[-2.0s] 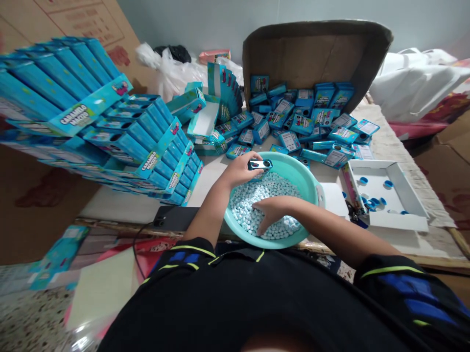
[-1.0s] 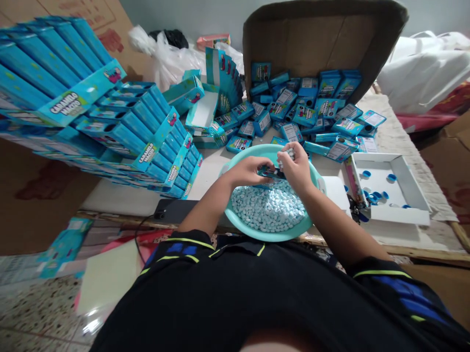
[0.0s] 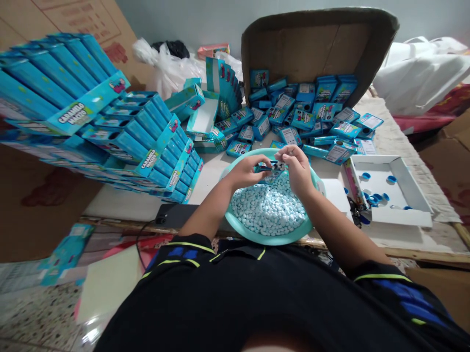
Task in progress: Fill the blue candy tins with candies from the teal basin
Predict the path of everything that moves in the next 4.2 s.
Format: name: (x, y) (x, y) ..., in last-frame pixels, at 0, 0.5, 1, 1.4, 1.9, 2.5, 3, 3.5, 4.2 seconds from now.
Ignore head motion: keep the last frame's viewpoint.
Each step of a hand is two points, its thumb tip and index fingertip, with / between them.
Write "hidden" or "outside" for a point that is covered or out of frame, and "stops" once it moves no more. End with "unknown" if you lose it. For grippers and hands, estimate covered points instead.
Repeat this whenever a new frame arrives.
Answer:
blue candy tin: (269, 168) (266, 166) (263, 164) (264, 165) (264, 166) (266, 171) (266, 169) (271, 157) (344, 180)
left hand: (271, 174)/(270, 169) (265, 170)/(270, 166) (263, 166)/(265, 161) (267, 168)/(266, 164) (267, 169)/(266, 165) (268, 171)/(267, 170) (268, 170)/(267, 169) (269, 167)/(264, 149) (267, 192)/(266, 182)
right hand: (282, 157)/(281, 156) (273, 163)/(270, 162) (271, 166)/(266, 164) (269, 170)/(267, 168) (267, 175)/(266, 168) (264, 180)/(267, 175) (261, 179)/(267, 172) (271, 163)/(279, 150) (351, 193)/(377, 177)

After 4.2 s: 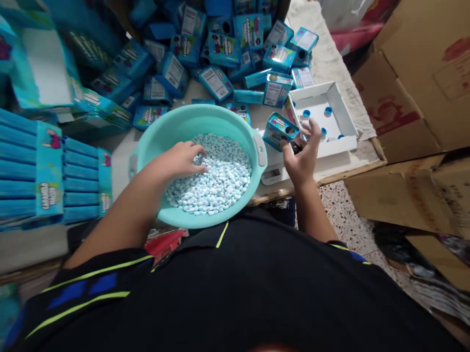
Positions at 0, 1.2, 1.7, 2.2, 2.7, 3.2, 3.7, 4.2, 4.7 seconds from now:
pinch of pale blue candies: (199, 159) (210, 149) (248, 112) (285, 115) (288, 115) hidden hidden hidden hidden
left hand: (207, 170)/(205, 158) (216, 156)/(212, 155) (256, 122)/(252, 120) (287, 127)/(287, 122) (293, 130)/(292, 123) (295, 129)/(297, 119) (294, 132)/(289, 133) (230, 163)/(220, 151) (223, 164)/(220, 160)
right hand: (287, 145)/(306, 120) (305, 170)/(307, 160) (305, 169)/(307, 161) (304, 168)/(311, 160) (303, 168)/(310, 161) (299, 167)/(309, 161) (300, 168)/(306, 161) stops

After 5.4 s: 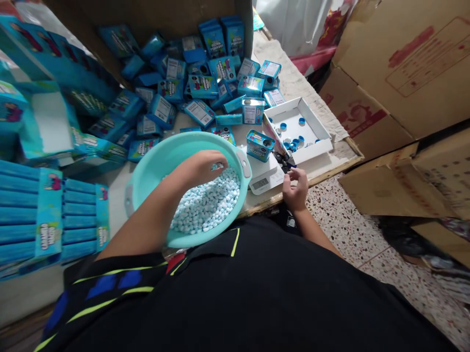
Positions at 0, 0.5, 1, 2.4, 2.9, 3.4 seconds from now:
blue candy tin: (260, 146) (260, 146) (260, 146) (260, 146) (222, 156) (161, 173)
left hand: (224, 168)/(225, 172) (226, 171)/(228, 174) (223, 169)/(224, 169) (219, 181)/(220, 175) (222, 168)/(224, 158) (120, 176)/(157, 158)

